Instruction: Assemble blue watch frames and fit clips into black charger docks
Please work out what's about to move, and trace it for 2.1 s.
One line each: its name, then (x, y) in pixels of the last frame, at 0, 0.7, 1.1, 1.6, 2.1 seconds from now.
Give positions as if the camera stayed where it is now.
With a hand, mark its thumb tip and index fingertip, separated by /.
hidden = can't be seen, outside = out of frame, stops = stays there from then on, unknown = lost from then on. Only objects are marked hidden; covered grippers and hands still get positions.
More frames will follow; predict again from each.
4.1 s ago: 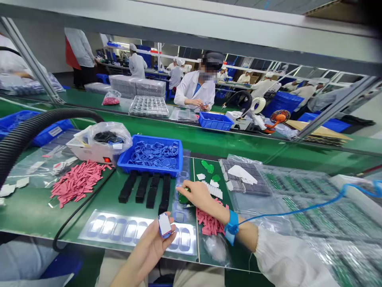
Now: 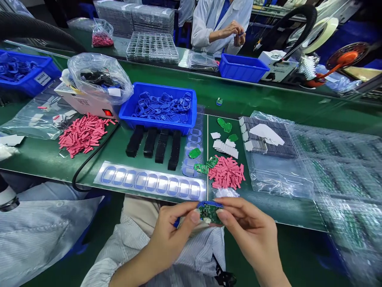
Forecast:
blue watch frame with white pad: (209, 210) (200, 135) (213, 97) (227, 89) (227, 89)
green circuit board: (209, 214) (199, 131) (213, 95) (226, 86) (226, 86)
left hand: (201, 215)/(210, 204) (167, 189)/(168, 170) (153, 180)/(158, 181) (154, 179)/(156, 187) (153, 179)/(158, 179)
right hand: (217, 212)/(214, 201) (208, 147)/(206, 137) (215, 94)/(219, 90) (168, 165)/(181, 163) (175, 164)/(176, 163)

